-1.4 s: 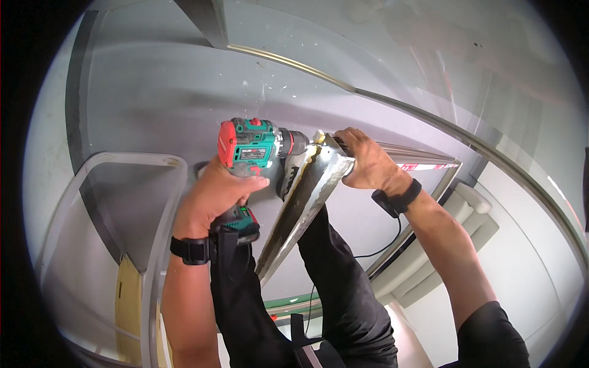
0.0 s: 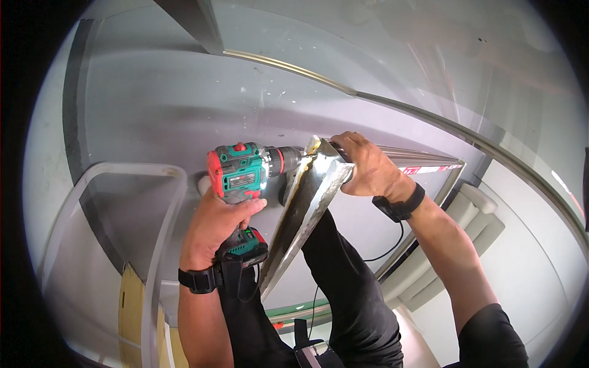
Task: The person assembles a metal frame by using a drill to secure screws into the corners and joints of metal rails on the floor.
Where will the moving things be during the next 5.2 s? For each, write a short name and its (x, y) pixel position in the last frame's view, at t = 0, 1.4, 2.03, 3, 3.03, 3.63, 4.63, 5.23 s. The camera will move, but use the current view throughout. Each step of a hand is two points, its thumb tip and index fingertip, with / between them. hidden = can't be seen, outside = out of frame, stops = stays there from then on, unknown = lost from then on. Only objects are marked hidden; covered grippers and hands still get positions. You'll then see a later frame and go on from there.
teal and red cordless drill: (239, 182) (237, 168) (245, 163) (249, 166) (246, 166) (249, 168) (216, 111) (211, 109)
metal rail frame: (311, 189) (311, 189) (315, 187) (315, 187) (315, 187) (314, 186) (318, 186) (324, 195)
left hand: (262, 204)/(254, 195) (252, 199)/(248, 185) (263, 197)/(255, 190) (272, 197)/(263, 194) (272, 197)/(263, 194) (272, 195)/(263, 193) (218, 111)/(209, 88) (261, 73)/(261, 72)
right hand: (345, 178)/(333, 137) (341, 178)/(333, 140) (340, 177)/(336, 141) (340, 175)/(336, 139) (340, 175)/(337, 139) (338, 175)/(336, 141) (345, 179)/(346, 138) (353, 197)/(350, 146)

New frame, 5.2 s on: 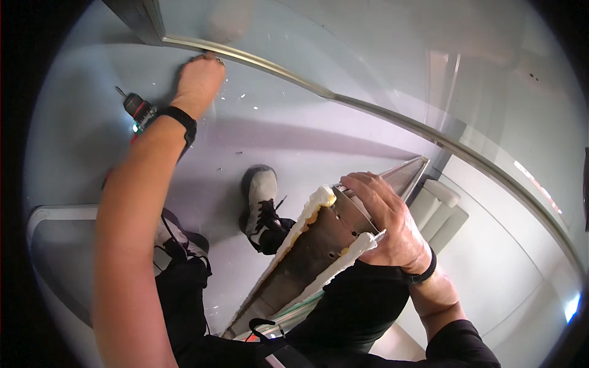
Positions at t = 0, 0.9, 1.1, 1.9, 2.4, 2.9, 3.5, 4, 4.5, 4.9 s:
metal rail frame: (315, 247) (331, 250) (336, 249) (344, 262) (345, 255) (356, 251) (352, 257) (356, 254) (362, 246) (358, 248)
small screw: hidden hidden hidden hidden (310, 266) (339, 258) (339, 271) (327, 273) (343, 269) (357, 265)
left hand: (208, 71)/(208, 69) (359, 298)/(354, 294) (348, 287)/(344, 284) (374, 309)/(377, 301) (341, 282)/(338, 277) (354, 275)/(352, 270) (354, 282)/(357, 279) (352, 272)/(350, 274) (361, 266)/(358, 259) (370, 270)/(369, 262)
right hand: (351, 242)/(347, 177) (366, 244)/(351, 182) (372, 249)/(354, 185) (376, 246)/(360, 191) (376, 245)/(357, 189) (375, 251)/(360, 196) (376, 249)/(360, 198) (381, 250)/(363, 200) stops

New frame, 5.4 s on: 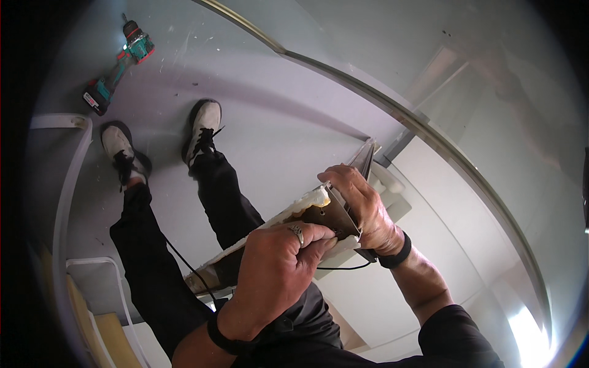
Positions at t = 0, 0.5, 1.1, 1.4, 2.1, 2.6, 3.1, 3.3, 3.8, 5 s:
teal and red cordless drill: (125, 62) (125, 62) (125, 62) (125, 62) (128, 57) (131, 79) outside outside (265, 349) (278, 338)
metal rail frame: (313, 216) (313, 216) (307, 216) (306, 214) (304, 246) (294, 236) (280, 226) (290, 232) (303, 218) (309, 215)
left hand: (332, 241)/(329, 233) (330, 241)/(327, 234) (329, 242)/(325, 238) (327, 242)/(333, 229) (136, 83)/(123, 63) (140, 89)/(120, 71) (230, 344)/(224, 337) (226, 345)/(217, 338) (255, 334)/(235, 301) (262, 328)/(240, 293)
right hand: (341, 228)/(323, 176) (339, 231)/(322, 176) (337, 233)/(322, 176) (338, 233)/(321, 177) (333, 241)/(334, 190) (335, 235)/(327, 180) (316, 214)/(312, 171) (326, 218)/(322, 176) (332, 229)/(327, 180) (332, 228)/(329, 179)

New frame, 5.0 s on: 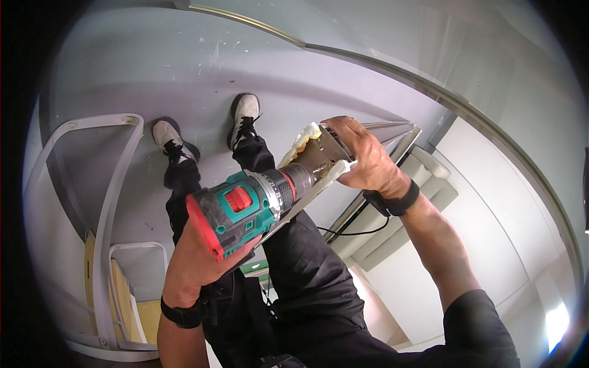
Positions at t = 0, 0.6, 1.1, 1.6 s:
teal and red cordless drill: (241, 212) (239, 193) (244, 202) (242, 194)
left hand: (255, 245)/(242, 208) (248, 227)/(237, 183) (257, 243)/(243, 198) (260, 244)/(250, 205)

